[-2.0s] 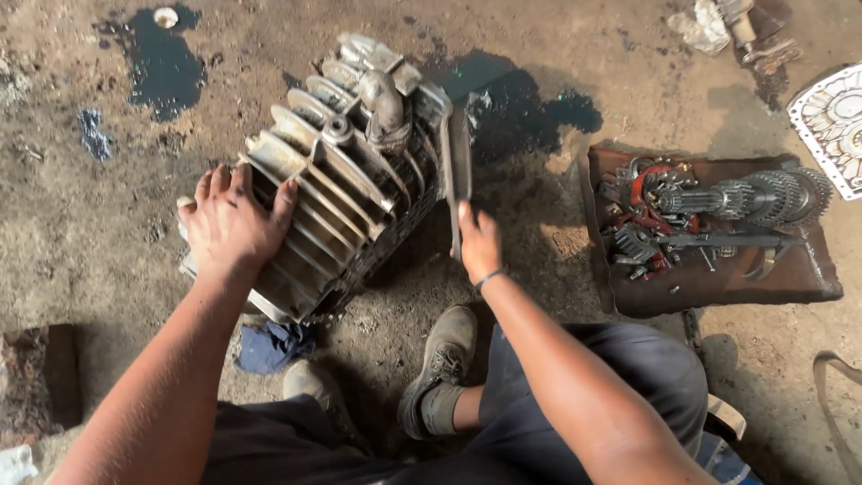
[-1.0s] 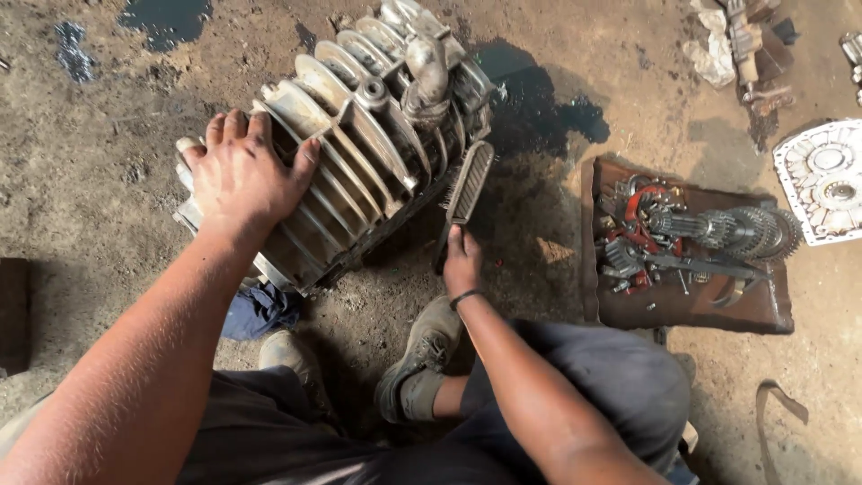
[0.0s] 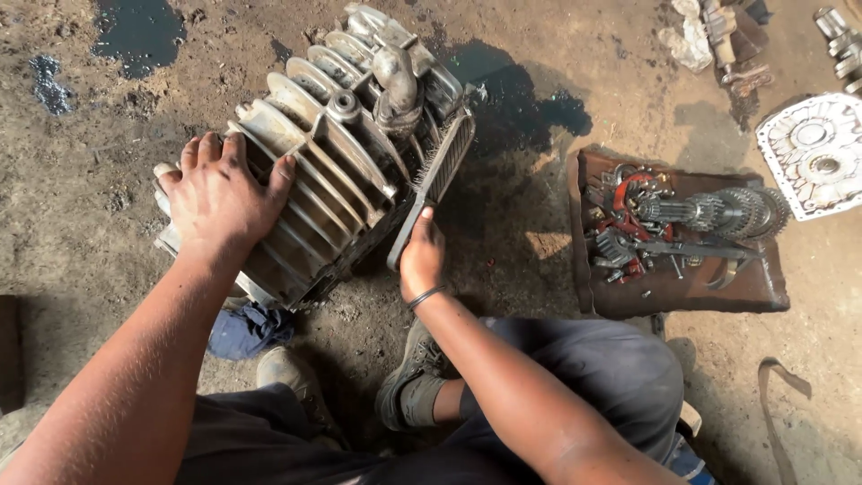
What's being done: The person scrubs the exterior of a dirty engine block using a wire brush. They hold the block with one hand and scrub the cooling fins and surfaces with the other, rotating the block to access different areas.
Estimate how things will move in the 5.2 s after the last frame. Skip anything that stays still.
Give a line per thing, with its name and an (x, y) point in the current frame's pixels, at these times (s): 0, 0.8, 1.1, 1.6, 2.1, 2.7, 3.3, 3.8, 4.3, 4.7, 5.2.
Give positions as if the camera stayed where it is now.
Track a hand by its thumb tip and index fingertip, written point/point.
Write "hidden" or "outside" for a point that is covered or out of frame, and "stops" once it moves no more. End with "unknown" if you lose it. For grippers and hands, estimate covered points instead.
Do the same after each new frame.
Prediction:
wire brush: (435, 182) (459, 152) (481, 141) (462, 163) (423, 203) (440, 129) (447, 155) (460, 157) (456, 173) (458, 168) (452, 188)
right hand: (435, 202)/(412, 213) (453, 179)/(430, 205) (480, 157)/(458, 189) (464, 178)/(438, 196) (421, 227)/(399, 251) (444, 169)/(440, 189) (445, 189)/(441, 192) (455, 191)/(457, 203) (445, 207)/(450, 213) (444, 203)/(449, 214) (441, 217)/(446, 227)

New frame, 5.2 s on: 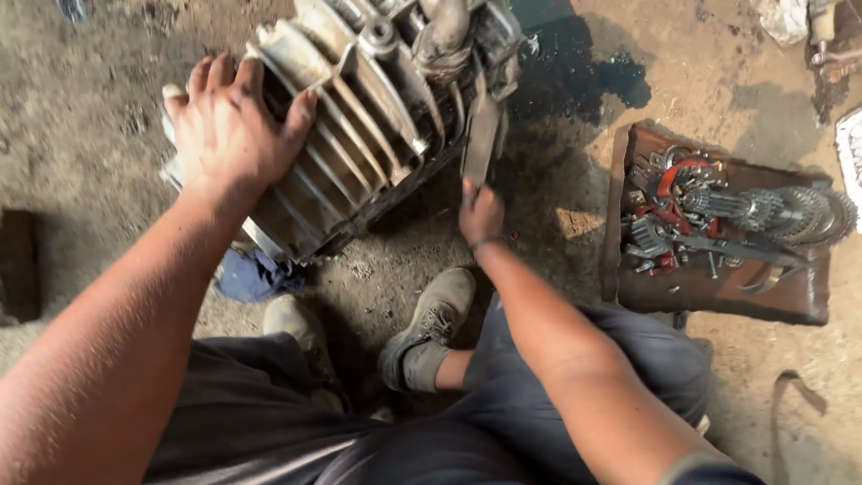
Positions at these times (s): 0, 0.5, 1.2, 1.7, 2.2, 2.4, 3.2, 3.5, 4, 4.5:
wire brush: (481, 148) (468, 149) (477, 11) (489, 59) (518, 106) outside (488, 85) (441, 128) (455, 180) (456, 145)
finned metal engine block: (347, 110) (349, 95) (343, 87) (344, 101) (345, 91) (343, 98) (334, 95) (337, 98) (332, 106) (337, 108)
left hand: (309, 103)/(244, 55) (297, 91)/(238, 60) (303, 86)/(236, 45) (313, 100)/(247, 59) (312, 98)/(250, 61) stops
right hand: (465, 179)/(468, 190) (457, 180)/(460, 183) (487, 70)/(478, 94) (496, 99)/(500, 117) (515, 144)/(510, 161) (503, 48)/(496, 79) (486, 133)/(477, 164) (467, 176)/(471, 187) (455, 207)/(465, 218) (451, 183)/(456, 187)

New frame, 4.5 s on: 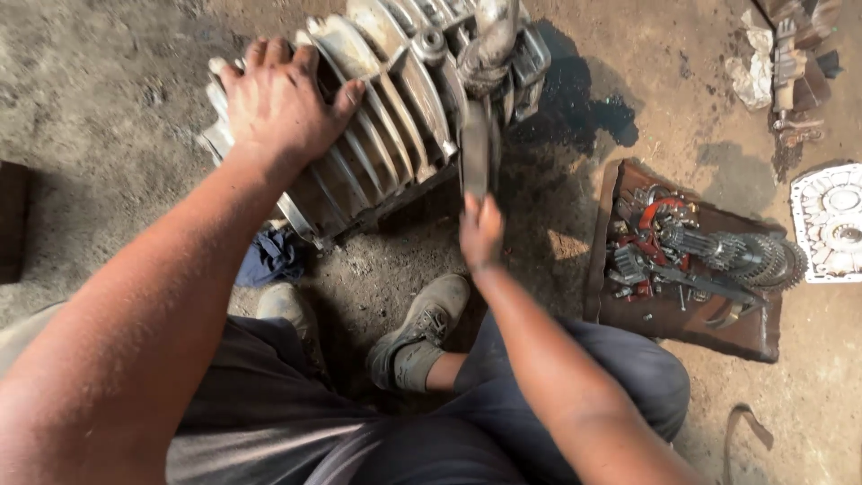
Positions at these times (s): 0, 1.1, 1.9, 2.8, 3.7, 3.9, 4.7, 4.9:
wire brush: (477, 159) (480, 171) (458, 110) (472, 153) (447, 213) (460, 171) (387, 218) (452, 174)
finned metal engine block: (380, 108) (376, 104) (367, 106) (368, 105) (380, 106) (385, 108) (413, 86) (403, 85)
left hand: (358, 89)/(299, 51) (358, 83)/(298, 41) (354, 89)/(300, 47) (350, 84)/(293, 45) (347, 79)/(293, 36) (358, 83)/(302, 34) (360, 54)/(309, 10) (352, 50)/(300, 8)
right hand: (468, 193)/(471, 198) (468, 217)/(477, 221) (465, 166)/(484, 158) (472, 200)/(494, 185) (434, 227)/(444, 225) (437, 208)/(438, 208) (409, 208)/(355, 231) (466, 182)/(428, 193)

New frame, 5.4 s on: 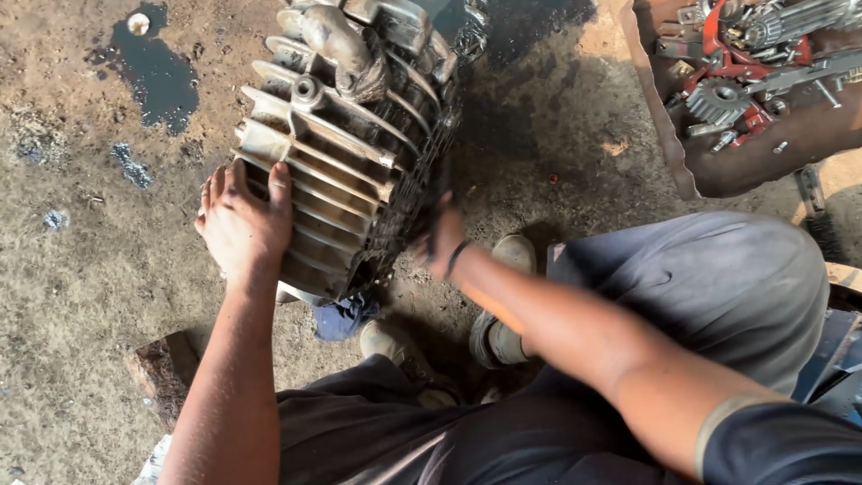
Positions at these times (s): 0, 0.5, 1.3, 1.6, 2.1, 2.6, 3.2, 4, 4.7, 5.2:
wire brush: (439, 195) (434, 196) (405, 237) (455, 151) (463, 149) (461, 149) (481, 131) (444, 137) (442, 160) (461, 129)
finned metal engine block: (339, 151) (336, 152) (331, 150) (334, 153) (333, 150) (332, 150) (333, 152) (336, 150) (315, 155) (316, 163)
right hand: (452, 191)/(414, 221) (446, 194)/(406, 234) (415, 233)/(388, 264) (467, 154)/(426, 186) (470, 143)/(449, 174) (467, 142)/(437, 179) (490, 120)/(461, 159) (450, 133)/(429, 153) (441, 157)/(429, 189) (463, 110)/(453, 148)

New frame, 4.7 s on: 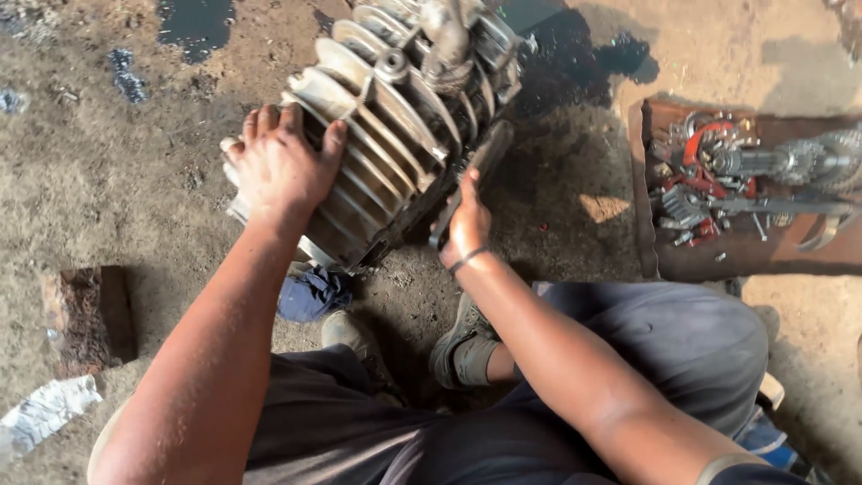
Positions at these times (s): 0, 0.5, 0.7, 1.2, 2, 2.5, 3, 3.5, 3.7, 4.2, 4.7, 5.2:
wire brush: (477, 175) (499, 155) (481, 181) (495, 165) (499, 156) (496, 167) (625, 80) outside (523, 5) (483, 98) (449, 78) (422, 68)
finned metal engine block: (374, 128) (372, 136) (377, 133) (375, 132) (373, 135) (370, 143) (374, 152) (374, 154) (371, 155) (362, 156) (356, 159) (355, 154)
left hand: (341, 125)/(287, 107) (342, 126)/(290, 107) (347, 131)/(291, 106) (351, 151)/(282, 103) (349, 152)/(286, 99) (349, 155)/(289, 105) (347, 151)/(291, 102) stops
right hand: (480, 172)/(454, 198) (509, 139)/(486, 169) (474, 179)/(444, 199) (498, 168)/(474, 196) (517, 139)/(488, 174) (502, 157)/(478, 183) (565, 125)/(589, 132) (534, 81)/(558, 66) (524, 97)/(543, 85) (513, 153)/(532, 140) (491, 109)/(522, 97) (473, 93)/(506, 89)

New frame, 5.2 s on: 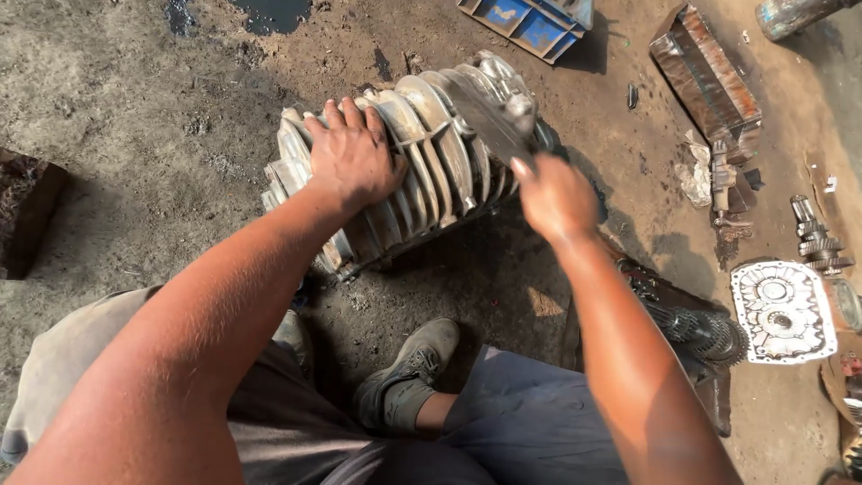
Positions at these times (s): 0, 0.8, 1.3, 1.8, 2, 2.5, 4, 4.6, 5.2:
wire brush: (488, 128) (606, 123) (558, 146) (572, 162) (596, 171) (528, 196) (543, 135) (534, 159) (517, 182)
right hand: (521, 164)/(539, 173) (633, 164)/(622, 179) (586, 178)/(592, 196) (608, 194)/(614, 212) (623, 203)/(625, 223) (556, 220)/(572, 229) (547, 154)/(529, 175) (525, 178)/(501, 199) (503, 214)/(478, 237)

